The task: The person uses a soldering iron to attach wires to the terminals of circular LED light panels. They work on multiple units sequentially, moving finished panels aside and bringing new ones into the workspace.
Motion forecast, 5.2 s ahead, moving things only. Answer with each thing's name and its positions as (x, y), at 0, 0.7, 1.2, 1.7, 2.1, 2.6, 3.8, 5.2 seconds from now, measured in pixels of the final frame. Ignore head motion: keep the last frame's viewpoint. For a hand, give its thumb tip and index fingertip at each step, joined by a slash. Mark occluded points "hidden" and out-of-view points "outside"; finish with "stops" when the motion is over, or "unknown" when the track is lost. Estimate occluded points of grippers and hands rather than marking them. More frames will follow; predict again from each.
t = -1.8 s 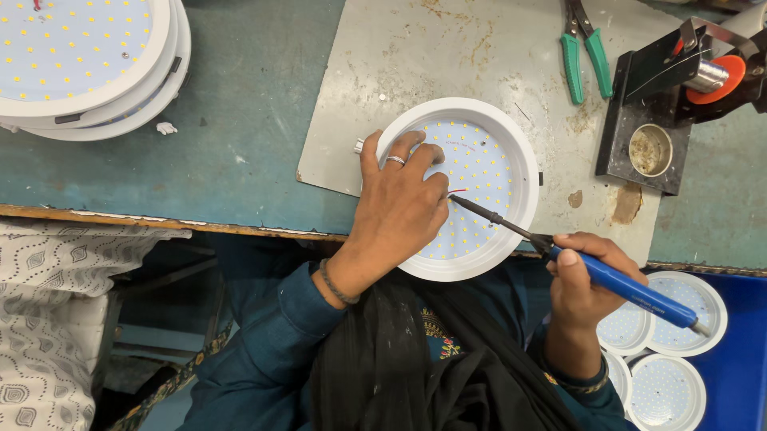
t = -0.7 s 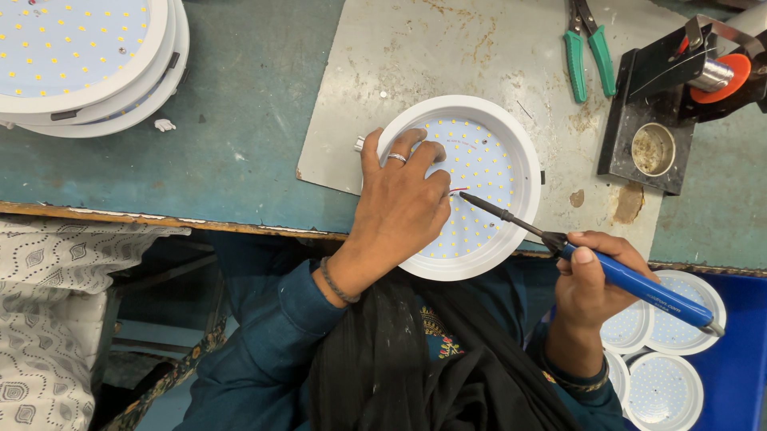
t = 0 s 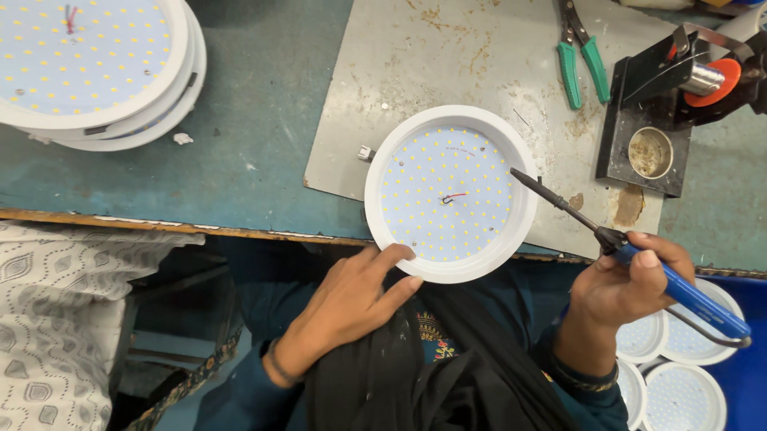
blue soldering iron: (628, 255) (547, 147) (557, 144) (553, 152) (562, 160) (553, 155) (576, 180) (541, 245)
round white LED panel: (451, 194) (430, 181) (434, 175) (435, 165) (444, 171) (440, 172) (444, 171) (431, 174)
left hand: (411, 280)/(405, 254) (482, 108)/(495, 75) (441, 176)/(449, 98) (430, 148)/(441, 111) (406, 181)/(420, 177) (435, 192)/(438, 187) (434, 182)/(422, 183) (418, 178)/(413, 177)
right hand: (654, 262)/(651, 245) (502, 186)/(535, 144) (506, 181)/(550, 143) (508, 184)/(545, 147) (516, 190)/(560, 149) (506, 186)/(546, 154) (543, 194)/(575, 177) (536, 234)/(531, 223)

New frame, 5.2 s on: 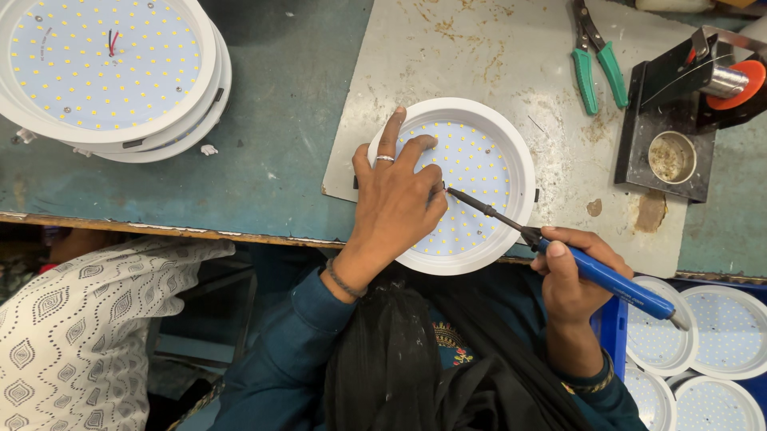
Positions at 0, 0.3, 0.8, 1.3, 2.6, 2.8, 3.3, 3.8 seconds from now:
blue soldering iron: (563, 254) (576, 255) (566, 253) (574, 257) (581, 258) (590, 257) (720, 253) (658, 234)
round white LED panel: (449, 186) (449, 187) (451, 186) (451, 187) (450, 186) (449, 187) (420, 125) outside
left hand: (437, 190)/(432, 189) (437, 191)/(432, 190) (438, 193)/(433, 191) (439, 193)/(434, 191) (437, 197)/(435, 190) (421, 174)/(417, 145) (355, 84)/(358, 76) outside
right hand: (558, 243)/(553, 232) (574, 243)/(568, 233) (561, 241)/(555, 231) (570, 244)/(563, 234) (579, 247)/(571, 238) (597, 247)/(586, 238) (744, 275)/(717, 255) (677, 250)/(669, 228)

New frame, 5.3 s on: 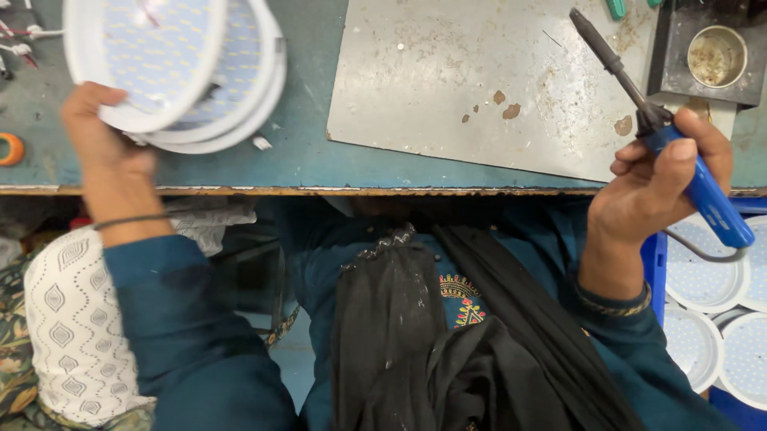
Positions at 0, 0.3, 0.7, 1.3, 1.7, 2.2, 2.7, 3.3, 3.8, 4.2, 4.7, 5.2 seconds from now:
blue soldering iron: (665, 134) (671, 137) (696, 125) (642, 25) outside (617, 15) outside outside outside outside outside outside
stack of round white LED panels: (168, 42) (254, 38) (432, 39) (460, 35) (458, 29) (477, 43) (474, 65) (471, 70) (472, 69) (476, 64) (478, 58) (474, 57)
left hand: (114, 89)/(123, 47) (194, 88)/(205, 45) (349, 81)/(337, 53) (398, 75)/(360, 58) (398, 84)/(357, 68) (443, 56)/(449, 34) (456, 61)/(468, 52) (465, 57)/(456, 58) (471, 66)/(473, 63) (479, 73)/(473, 70) (473, 69)/(473, 62) (470, 68)/(463, 65)
right hand: (687, 149)/(682, 126) (695, 149)/(687, 124) (705, 160)/(713, 118) (623, 66)/(660, 4) (545, 49)/outside (560, 83)/(609, 6) (578, 73)/outside (572, 71)/outside (581, 64)/outside (584, 62)/outside (582, 50)/outside (582, 47)/outside

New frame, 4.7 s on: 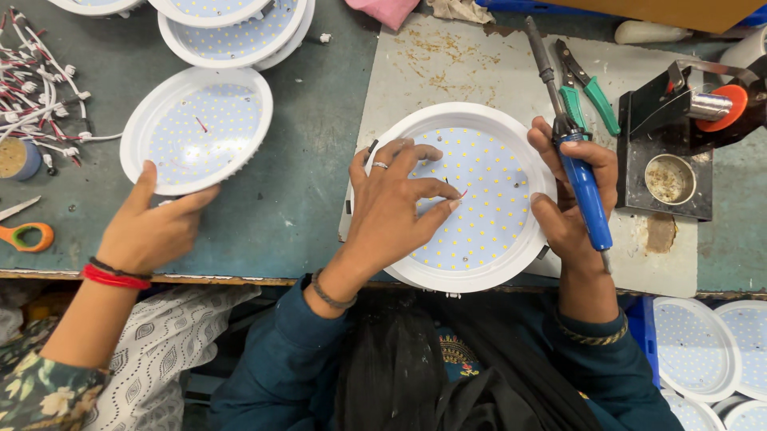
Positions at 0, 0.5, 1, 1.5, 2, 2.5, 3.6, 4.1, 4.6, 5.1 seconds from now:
blue soldering iron: (570, 144) (573, 144) (634, 171) (628, 220) (599, 214) (621, 212) (536, 179) (538, 157) (631, 166) (612, 166)
stack of round white LED panels: (455, 196) (451, 195) (447, 190) (446, 188) (444, 188) (443, 187) (438, 183) (414, 181) (416, 168) (418, 170)
left hand: (452, 207)/(452, 202) (449, 206)/(444, 203) (441, 198)/(436, 200) (438, 195)/(435, 197) (438, 194)/(433, 194) (440, 195)/(432, 195) (441, 193)/(431, 191) (410, 177)/(407, 176) (409, 164)/(403, 160) (409, 167)/(406, 166)
right hand: (536, 194)/(564, 153) (535, 191)/(564, 148) (594, 215)/(643, 175) (628, 211)/(633, 201) (581, 198)/(574, 197) (592, 195)/(584, 192) (560, 215)/(559, 173) (514, 153)/(523, 130) (638, 194)/(653, 151) (625, 191)/(631, 151)

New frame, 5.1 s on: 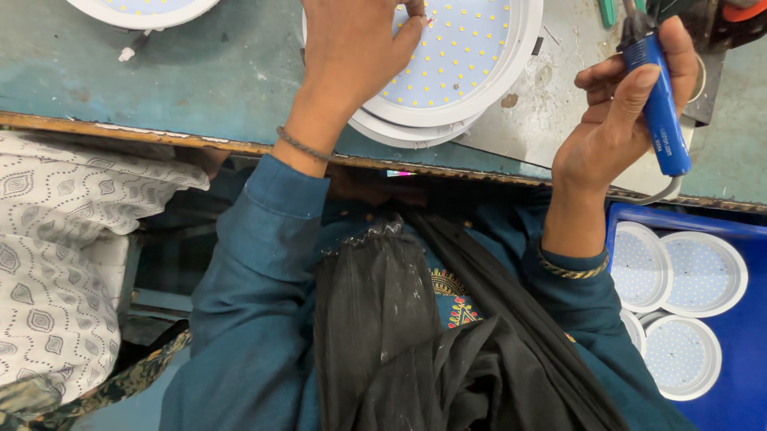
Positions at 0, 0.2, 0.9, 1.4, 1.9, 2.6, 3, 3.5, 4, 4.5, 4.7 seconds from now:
blue soldering iron: (642, 54) (639, 50) (637, 51) (639, 51) (717, 121) (700, 95) (696, 95) (706, 87) (750, 100) (714, 58) (698, 48)
stack of round white LED panels: (424, 26) (427, 26) (426, 20) (426, 18) (430, 27) (436, 28) (439, 30) (441, 34) (436, 23) (438, 39) (438, 36)
left hand: (414, 20)/(412, 16) (413, 19)/(414, 16) (411, 14)/(410, 12) (413, 13)/(409, 15) (427, 25)/(416, 19) (437, 31)/(426, 32) (438, 38)/(428, 37) (442, 40)/(433, 39) (431, 37)/(426, 24) (434, 40)/(423, 40) (433, 28)/(424, 30)
right hand: (651, 81)/(666, 40) (648, 82)/(658, 41) (649, 81)/(657, 41) (649, 84)/(659, 39) (743, 104)/(725, 88) (714, 73)/(696, 78) (712, 71)/(694, 78) (720, 64)/(700, 70) outside/(763, 105) outside/(731, 72) (760, 52)/(713, 59)

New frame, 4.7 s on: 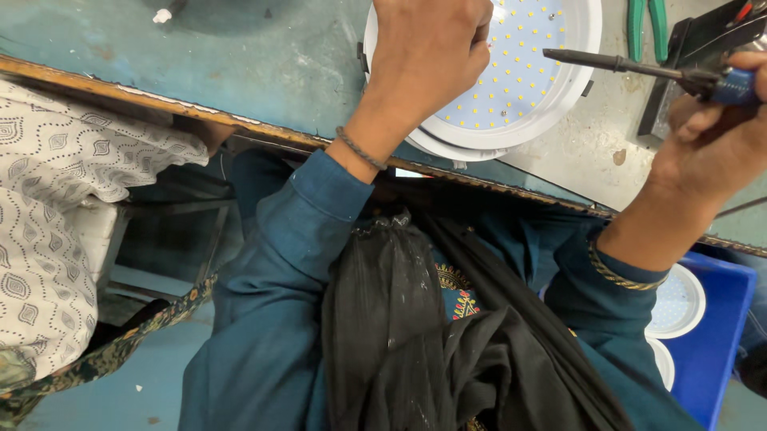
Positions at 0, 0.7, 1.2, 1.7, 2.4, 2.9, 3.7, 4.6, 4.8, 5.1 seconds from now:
blue soldering iron: (713, 83) (696, 61) (674, 55) (683, 54) (694, 52) (614, 95) (720, 114) (648, 44) (642, 44) (653, 45)
stack of round white LED panels: (482, 43) (488, 41) (485, 42) (487, 40) (487, 38) (490, 47) (494, 95) (503, 91) (503, 91) (511, 92)
left hand: (478, 35)/(469, 36) (483, 41)/(477, 41) (481, 41)/(476, 42) (484, 39)/(479, 37) (485, 36)/(478, 34) (473, 61)/(465, 52) (618, 38)/(595, 17) (491, 105)/(488, 101) (488, 96)/(481, 96) (486, 96)/(481, 94)
right hand: outside/(726, 94) (714, 36)/(686, 42) (688, 28)/(664, 34) (696, 24)/(669, 35) (713, 25)/(683, 34) (590, 130)/(619, 88) (682, 142)/(722, 111) (571, 117)/(647, 46) (569, 118)/(641, 49) (573, 115)/(647, 53)

